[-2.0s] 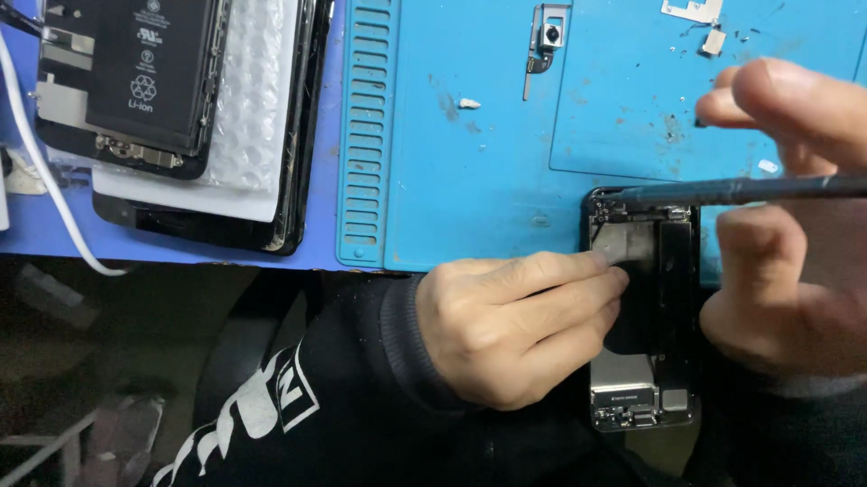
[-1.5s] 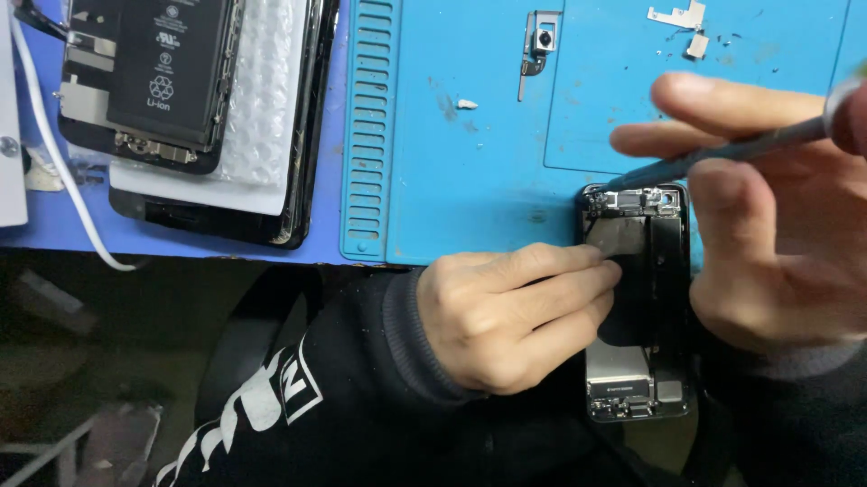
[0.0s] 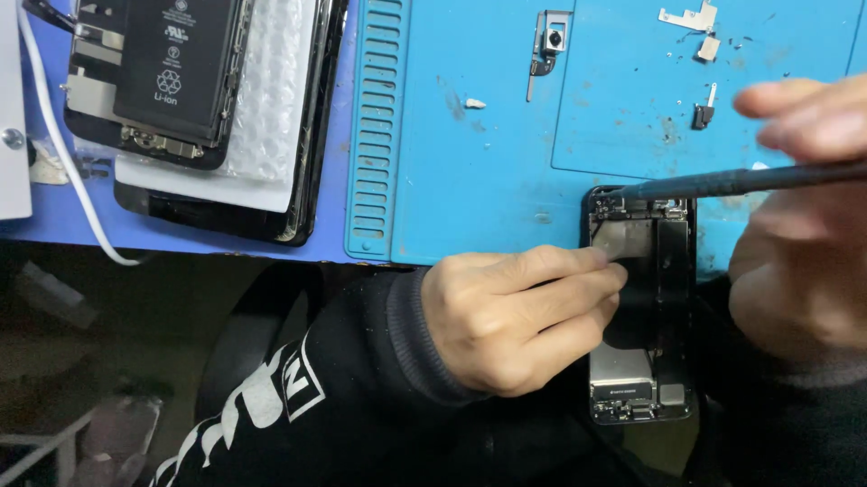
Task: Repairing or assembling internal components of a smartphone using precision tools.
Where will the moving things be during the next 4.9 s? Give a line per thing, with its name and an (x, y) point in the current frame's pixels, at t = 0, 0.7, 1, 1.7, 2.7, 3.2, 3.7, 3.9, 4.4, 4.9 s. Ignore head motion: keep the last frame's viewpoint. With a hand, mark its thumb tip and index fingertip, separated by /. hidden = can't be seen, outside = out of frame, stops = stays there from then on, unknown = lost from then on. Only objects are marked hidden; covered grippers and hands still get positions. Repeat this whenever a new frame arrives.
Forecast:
slim gray precision screwdriver: (745, 180) (747, 185) (748, 184) (750, 177) (796, 229) (768, 227) stops
brown-handled screwdriver with gold collar: hidden hidden hidden hidden hidden hidden hidden (768, 290) (746, 269) (814, 255)
left hand: (587, 303)/(595, 302) (576, 304)/(600, 303) (579, 307)/(603, 305) (574, 309)/(602, 304) (573, 322)/(629, 293) (579, 318)/(627, 295) (580, 307)/(611, 297) (584, 311)/(599, 301) (575, 310)/(585, 305) (577, 308)/(597, 296)
right hand: (818, 170)/(795, 150) (838, 215)/(806, 170) (851, 192)/(817, 138) (765, 162)/(783, 143) (792, 224)/(807, 195) unknown

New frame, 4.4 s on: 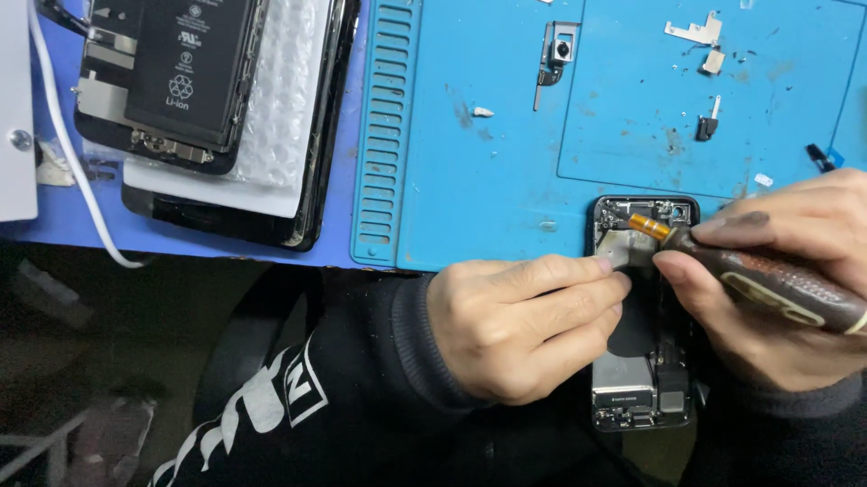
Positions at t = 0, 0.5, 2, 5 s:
brown-handled screwdriver with gold collar: (752, 273) (814, 259) (769, 258) hidden
left hand: (592, 315)/(602, 310) (593, 313)/(613, 301) (592, 319)/(616, 305) (586, 321)/(629, 306)
right hand: (672, 257)/(726, 241) (752, 249)/(799, 239) (680, 232)/(730, 215) (806, 258)/outside

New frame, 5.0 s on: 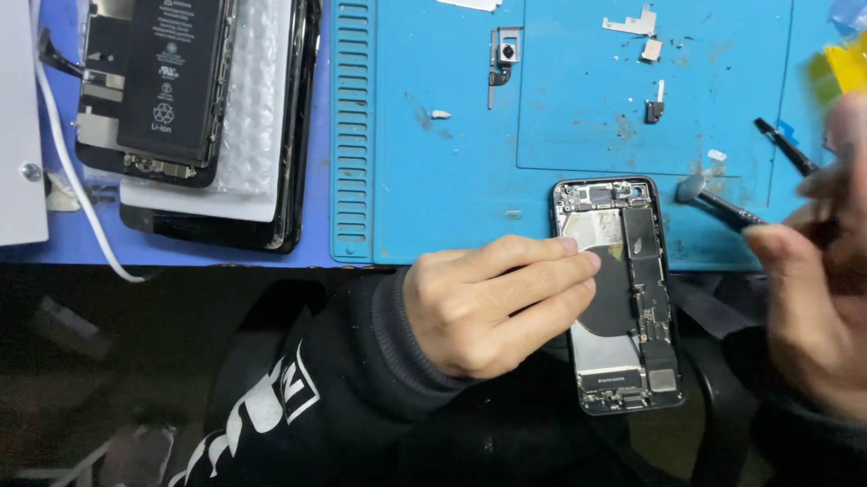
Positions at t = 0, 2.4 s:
left hand: (545, 297)/(581, 279) (542, 287)/(567, 294)
right hand: (770, 228)/(837, 160) (540, 258)/(572, 257)

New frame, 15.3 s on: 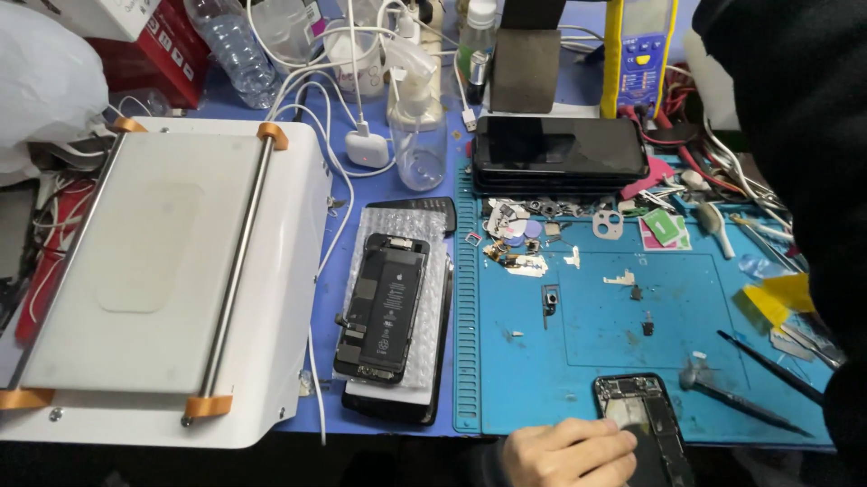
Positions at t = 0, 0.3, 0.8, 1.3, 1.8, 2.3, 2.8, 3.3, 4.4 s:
black curved tweezers: hidden hidden hidden hidden (704, 421) (669, 418) (671, 408) (666, 415) (662, 420)
left hand: (623, 465)/(628, 456) (611, 448)/(625, 457) (608, 458)/(626, 447) (621, 456)/(639, 441) (613, 486)/(633, 475) outside outside outside outside

